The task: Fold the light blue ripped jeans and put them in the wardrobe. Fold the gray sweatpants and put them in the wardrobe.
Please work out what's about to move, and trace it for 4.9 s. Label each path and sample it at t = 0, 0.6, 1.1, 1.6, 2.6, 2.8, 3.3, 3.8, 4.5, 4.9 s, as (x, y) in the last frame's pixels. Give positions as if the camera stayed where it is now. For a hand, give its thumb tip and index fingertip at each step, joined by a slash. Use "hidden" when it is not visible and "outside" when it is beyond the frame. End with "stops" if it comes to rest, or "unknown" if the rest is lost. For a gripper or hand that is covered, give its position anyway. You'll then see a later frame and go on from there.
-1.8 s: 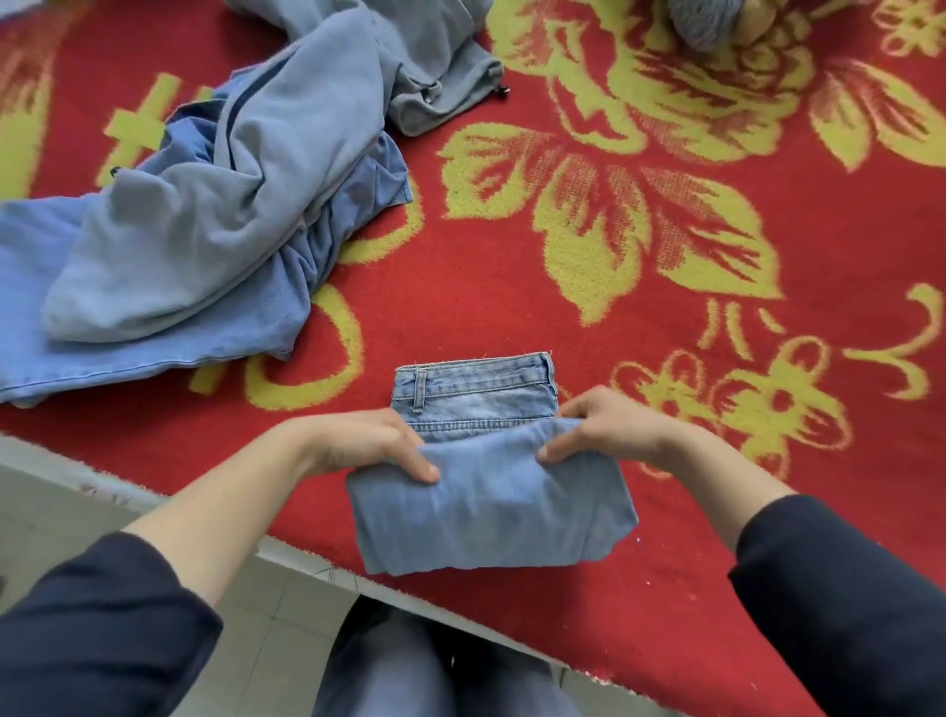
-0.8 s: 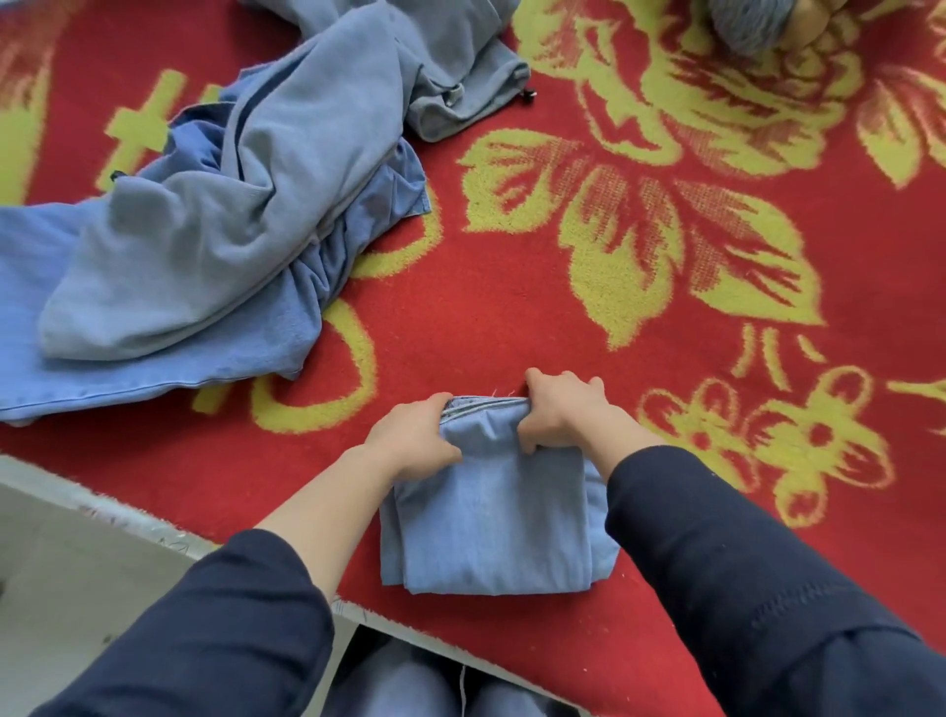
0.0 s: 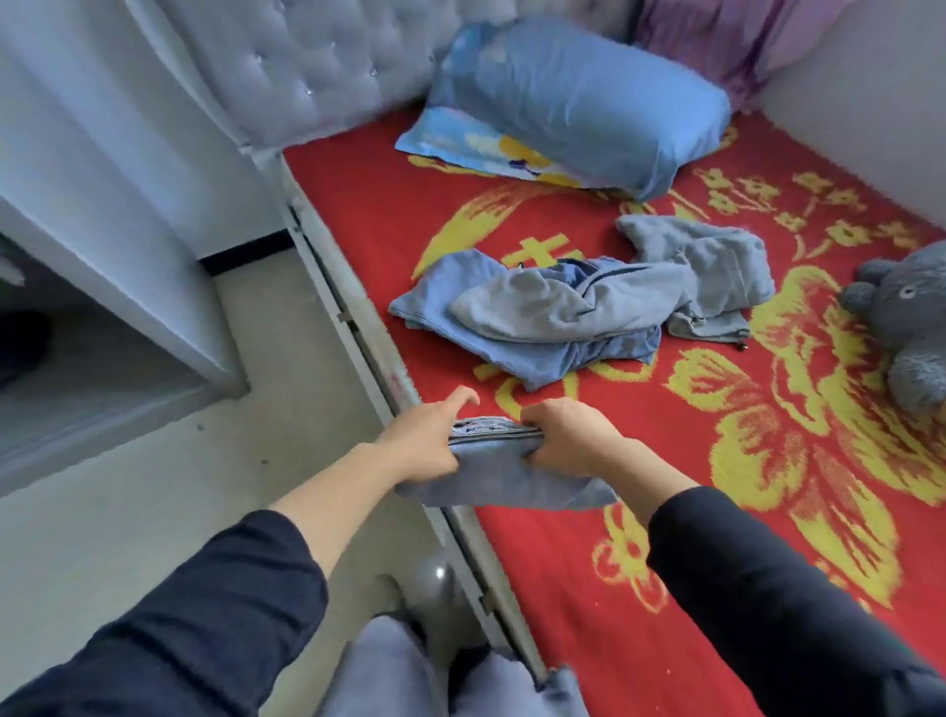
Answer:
light blue jeans: (500, 467) (81, 442) outside outside outside (22, 358) (52, 359) (53, 335) outside outside
left hand: (443, 452)/(473, 411) (36, 444)/(58, 416) outside outside outside (7, 375)/(7, 360) (59, 398)/(54, 376) (65, 368)/(55, 348) outside outside
right hand: (536, 447)/(546, 443) (120, 406)/(122, 391) outside outside (9, 356)/(11, 345) (56, 360)/(56, 347) (82, 384)/(87, 371) (81, 371)/(89, 342) outside outside

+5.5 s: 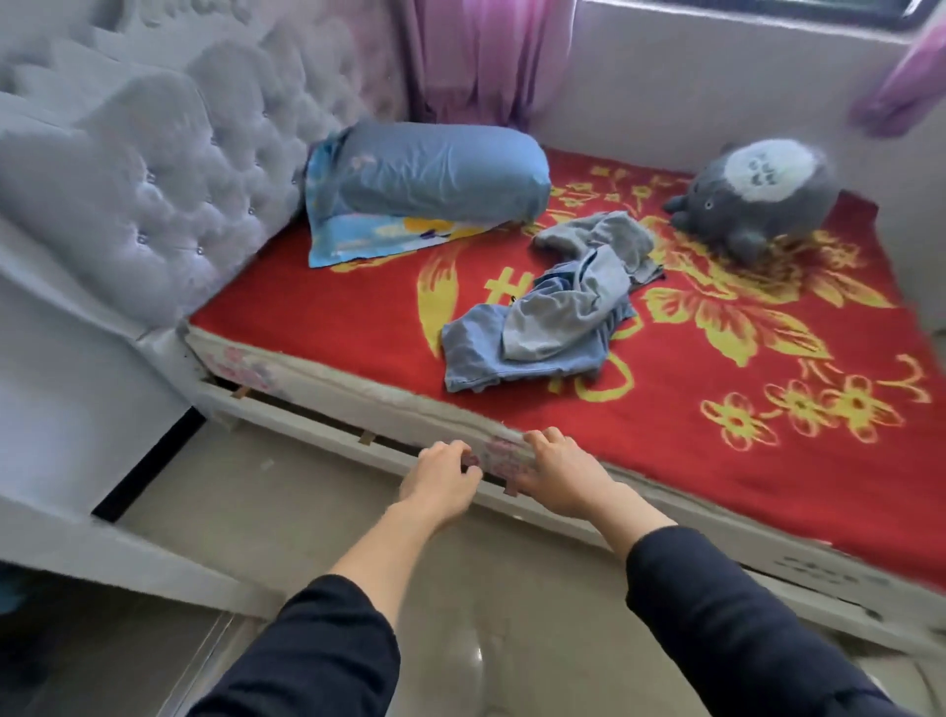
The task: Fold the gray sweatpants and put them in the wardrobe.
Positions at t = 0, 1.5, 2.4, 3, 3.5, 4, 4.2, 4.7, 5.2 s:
gray sweatpants: (579, 293) (576, 314) (584, 338) (676, 381) (701, 408) (650, 421) (641, 378) (767, 221) (709, 403)
left hand: (473, 462)/(469, 447) (579, 244)/(579, 258) (599, 247)/(601, 266) (812, 330)/(790, 355) (818, 386)/(825, 377) (759, 341)/(775, 345) (712, 287)/(714, 286) (796, 186)/(791, 182) (725, 401)/(700, 396)
right hand: (513, 474)/(524, 436) (593, 279)/(588, 275) (646, 293)/(628, 292) (876, 365)/(884, 356) (882, 422)/(859, 417) (784, 382)/(774, 381) (825, 300)/(799, 297) outside (861, 437)/(849, 430)

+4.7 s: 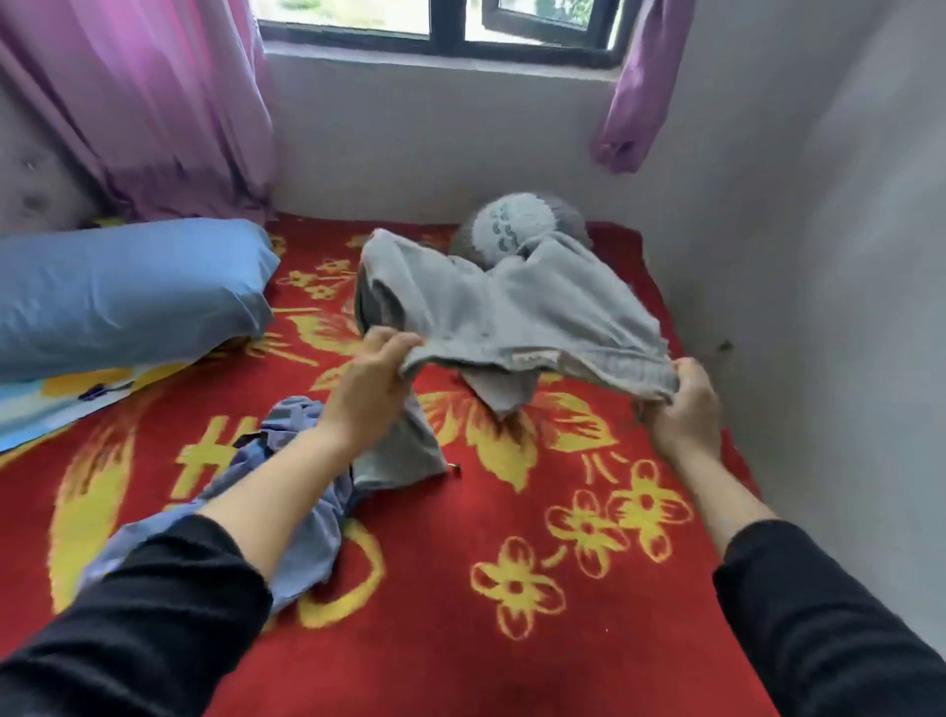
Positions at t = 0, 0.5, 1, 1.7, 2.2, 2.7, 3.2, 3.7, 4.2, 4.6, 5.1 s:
gray sweatpants: (495, 318) (501, 538) (505, 569) (474, 513) (444, 463) (448, 476) (466, 478) (493, 485) (497, 462) (508, 495) (521, 495)
left hand: (411, 368)/(418, 348) (442, 652)/(414, 644) outside (397, 450)/(398, 449) (370, 385)/(377, 394) (410, 409)/(385, 410) (426, 400)/(423, 382) (477, 411)/(476, 409) (470, 370)/(466, 371) (498, 416)/(499, 407) (506, 443)/(507, 438)
right hand: (651, 383)/(656, 381) (619, 646)/(608, 633) outside (452, 441)/(457, 430) (440, 368)/(437, 374) (452, 408)/(462, 405) (514, 405)/(526, 390) (512, 447)/(510, 452) (532, 379)/(534, 382) (558, 393)/(565, 387) (622, 431)/(615, 428)

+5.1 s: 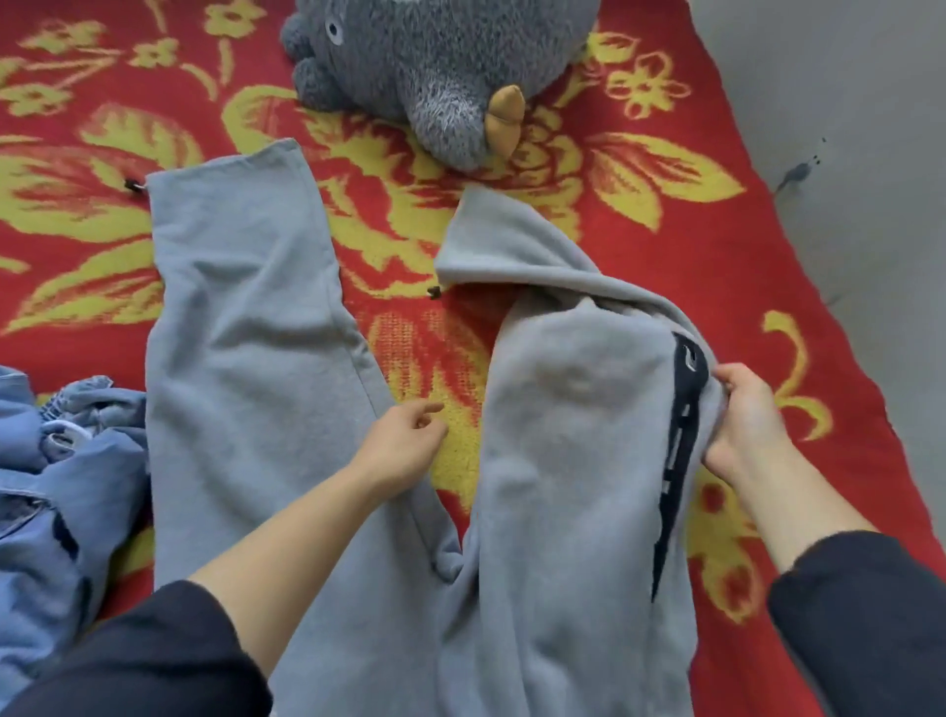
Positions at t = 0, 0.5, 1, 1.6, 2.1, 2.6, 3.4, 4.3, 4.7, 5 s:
gray sweatpants: (473, 569) (494, 550) (585, 506) (656, 483) (592, 509) (475, 568) (449, 635) (289, 621) (303, 708) (310, 673)
left hand: (441, 418)/(445, 398) (514, 364)/(523, 325) (602, 366)/(622, 273) (703, 247)/(690, 246) (627, 88)/outside (661, 574)/(657, 557) outside outside outside outside
right hand: (690, 376)/(675, 371) (579, 345)/(569, 321) (719, 293)/(656, 291) (818, 176)/(755, 190) (746, 119)/(742, 96) (687, 435)/(688, 425) (650, 524)/(648, 519) outside outside (466, 615)/(470, 623)

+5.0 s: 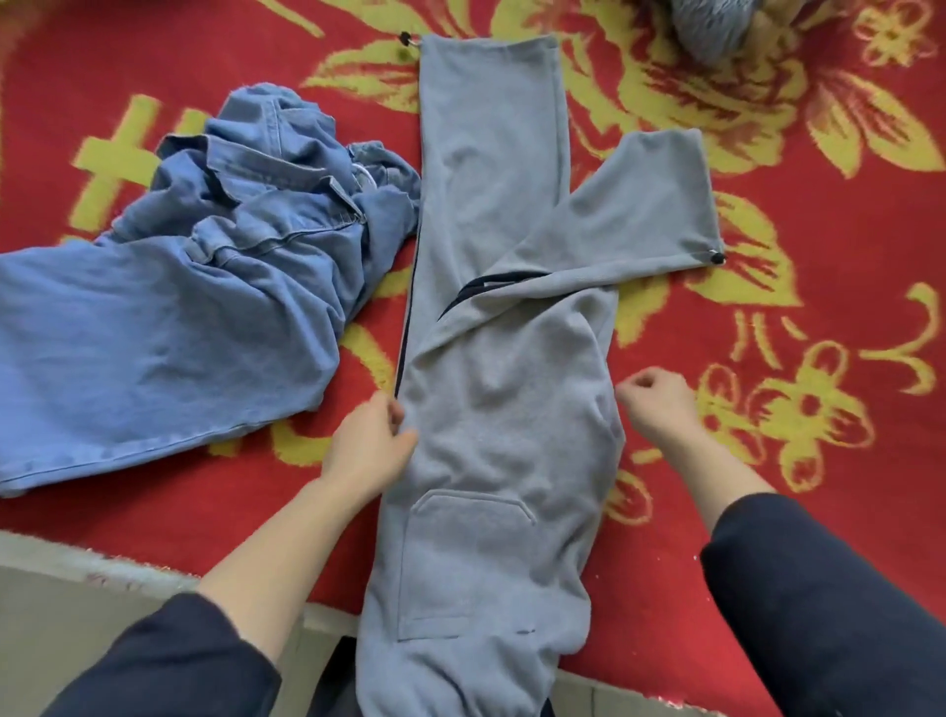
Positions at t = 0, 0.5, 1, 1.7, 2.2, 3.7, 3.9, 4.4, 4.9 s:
gray sweatpants: (510, 392) (516, 339) (486, 278) (491, 323) (495, 394) (514, 405) (512, 320) (501, 283) (508, 288)
left hand: (409, 432)/(402, 420) (487, 304)/(470, 280) (411, 238)/(414, 266) (421, 322)/(410, 310) (427, 504)/(422, 495) (413, 305)/(440, 310) (418, 154)/(435, 159) (484, 422)/(490, 365) (431, 414)/(462, 369)
right hand: (624, 395)/(619, 405) (641, 202)/(652, 207) (437, 57)/(446, 55) (542, 328)/(586, 283) (545, 511)/(566, 524) (594, 334)/(598, 319) (587, 199)/(593, 193) (516, 416)/(526, 347) (573, 417)/(544, 379)

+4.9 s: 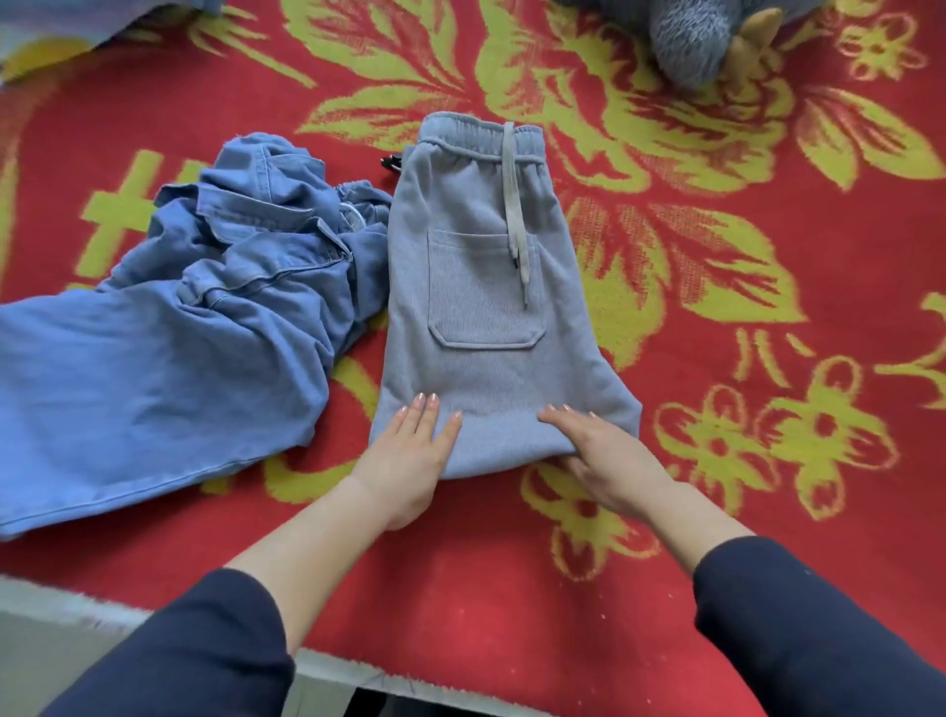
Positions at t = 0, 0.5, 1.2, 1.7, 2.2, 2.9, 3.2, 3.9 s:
gray sweatpants: (495, 318) (525, 590) (530, 491) (522, 507) (506, 623) outside hidden hidden
left hand: (420, 450)/(452, 402) outside/(447, 716) (506, 408)/(498, 362) (471, 439)/(471, 391) (457, 603)/(439, 560) outside unknown
right hand: (569, 448)/(537, 409) (607, 700)/(609, 675) (545, 411)/(550, 370) (537, 443)/(541, 393) (541, 573)/(546, 536) unknown

